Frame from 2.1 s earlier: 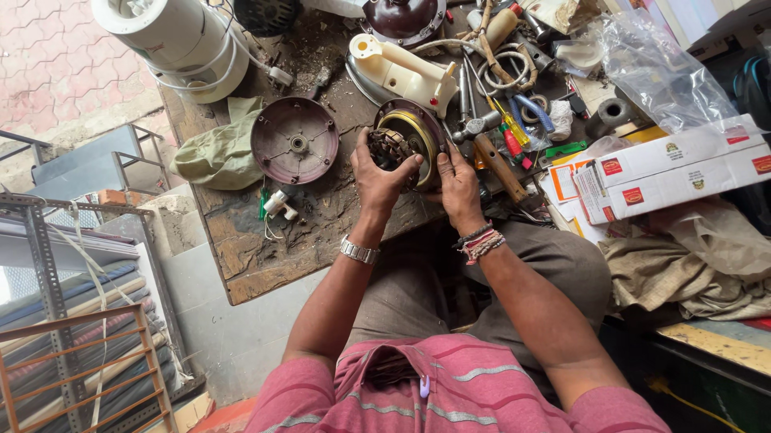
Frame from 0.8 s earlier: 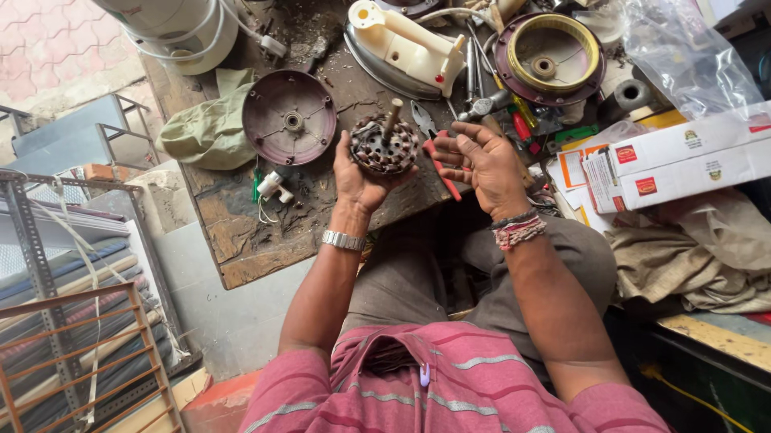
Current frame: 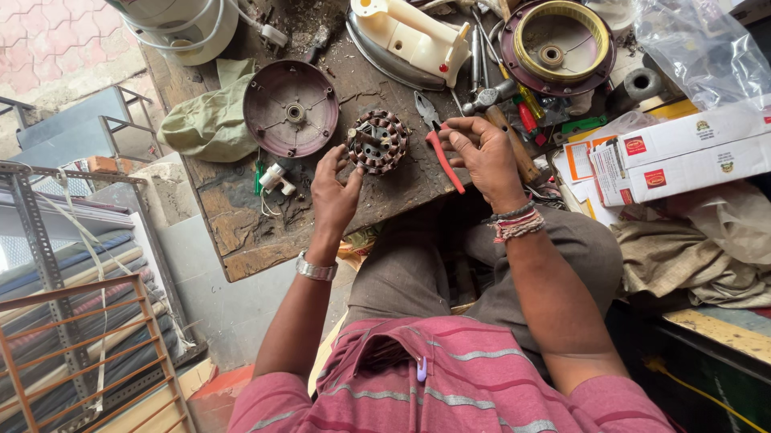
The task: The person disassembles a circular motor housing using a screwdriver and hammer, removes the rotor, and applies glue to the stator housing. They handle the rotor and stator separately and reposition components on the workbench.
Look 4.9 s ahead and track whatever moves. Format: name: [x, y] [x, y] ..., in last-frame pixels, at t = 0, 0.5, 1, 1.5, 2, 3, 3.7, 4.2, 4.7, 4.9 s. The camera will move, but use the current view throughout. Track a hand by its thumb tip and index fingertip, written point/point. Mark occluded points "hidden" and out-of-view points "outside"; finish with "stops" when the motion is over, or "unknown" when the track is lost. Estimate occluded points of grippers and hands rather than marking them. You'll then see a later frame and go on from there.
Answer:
round wound motor core with shaft: [378, 141] [382, 139] [382, 139] [386, 139] [414, 129] [380, 131] [383, 129] [393, 133] [402, 128] [404, 127]
left hand: [360, 172]/[341, 146] [372, 139]/[363, 127] [355, 165]/[343, 161] [377, 150]/[368, 140] [432, 152]/[406, 136] [365, 157]/[349, 139] [400, 160]/[354, 99] [378, 120]/[378, 127] [399, 137]/[392, 123] [406, 139]/[395, 124]
right hand: [452, 134]/[447, 124] [436, 170]/[448, 141] [439, 166]/[432, 146] [421, 140]/[429, 119] [458, 116]/[451, 116] [433, 125]/[431, 119] [427, 128]/[426, 122] [425, 131]/[424, 126] [426, 137]/[424, 129] [425, 137]/[424, 129]

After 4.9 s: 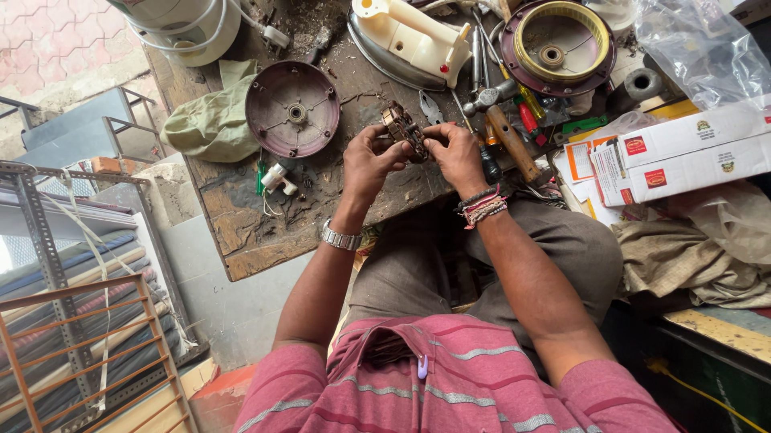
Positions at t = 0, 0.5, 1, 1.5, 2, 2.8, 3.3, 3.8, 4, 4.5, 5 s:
round wound motor core with shaft: [405, 131] [402, 130] [387, 132] [381, 149] [389, 142] [360, 161] stops
maroon motor housing with yellow ring: [558, 47] [558, 47] [558, 47] [558, 47] [558, 47] [552, 54] [428, 74] [271, 35] [229, 24] [225, 14] [223, 1]
left hand: [406, 143]/[395, 127] [392, 142]/[384, 122] [365, 148]/[352, 133] [363, 166]/[350, 140] [379, 148]/[370, 129] [399, 188]/[401, 176] [437, 113]/[450, 90] outside/[219, 5] [198, 9]/[220, 15] [191, 3]/outside [220, 3]/outside
right hand: [426, 141]/[424, 133] [427, 138]/[427, 131] [401, 209]/[404, 197] [413, 187]/[415, 180] [422, 170]/[424, 155] [541, 96]/[536, 71] [450, 125]/[446, 107] [484, 101]/[506, 51] [483, 104]/[501, 54] [485, 102]/[491, 71] [488, 104]/[486, 84]

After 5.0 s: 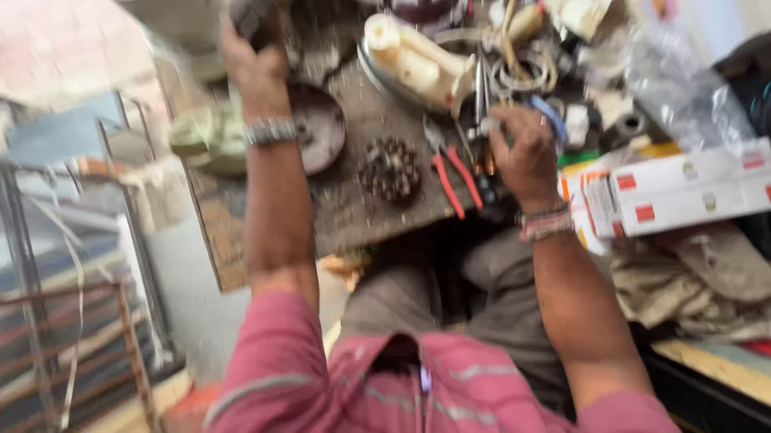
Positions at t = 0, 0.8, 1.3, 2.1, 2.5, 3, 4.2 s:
maroon motor housing with yellow ring: [255, 14] [282, 20] [277, 10] [427, 112] [436, 126] [448, 113] [283, 28]
left hand: [250, 16]/outside [245, 24]/[239, 1] [255, 1]/outside [398, 155]/[409, 152] [417, 194]/[425, 161] [434, 168]/[440, 153] [244, 58]/[264, 41]
right hand: [494, 129]/[494, 111] [481, 140]/[482, 127] [484, 131]/[484, 118] [465, 147]/[448, 133] [458, 158]/[457, 144] [462, 159]/[479, 135] [555, 84]/[570, 62]

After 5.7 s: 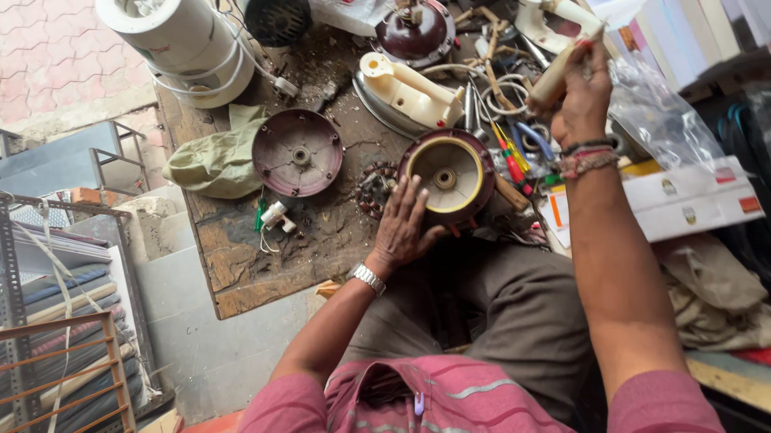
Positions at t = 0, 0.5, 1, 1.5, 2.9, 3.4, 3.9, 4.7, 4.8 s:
beige squeeze bottle with red cap: [558, 76] [503, 170] [483, 182] [483, 182] [478, 184] stops
left hand: [443, 228]/[427, 188] [452, 204]/[438, 171] [452, 204]/[442, 173] [451, 205]/[441, 178] [454, 204]/[440, 172] [451, 206]/[441, 183] stops
right hand: [558, 63]/[582, 45] [489, 176]/[507, 149] [471, 188]/[484, 161] [470, 187]/[483, 161] [469, 189]/[478, 162] stops

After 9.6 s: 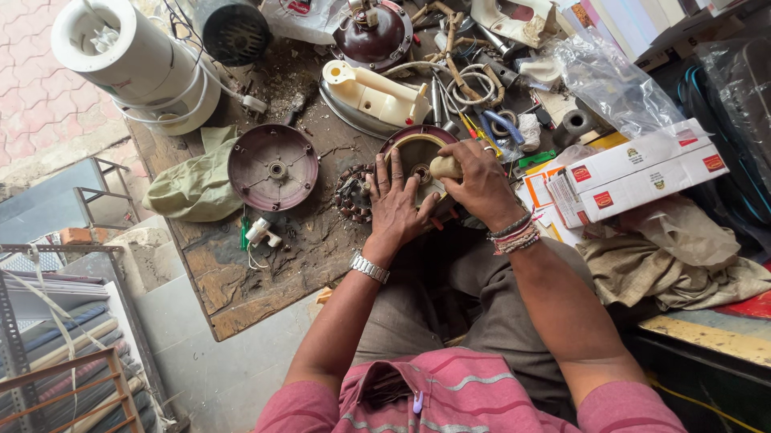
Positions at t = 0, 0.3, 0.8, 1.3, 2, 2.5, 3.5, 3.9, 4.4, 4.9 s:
beige squeeze bottle with red cap: [446, 167] [447, 167] [449, 166] [471, 136] [479, 109] [480, 103] stops
right hand: [444, 179]/[443, 151] [445, 179]/[444, 151] [443, 181]/[445, 151] [459, 144]/[484, 123] [468, 120]/[487, 89] [442, 144]/[459, 132] [435, 150]/[457, 141] stops

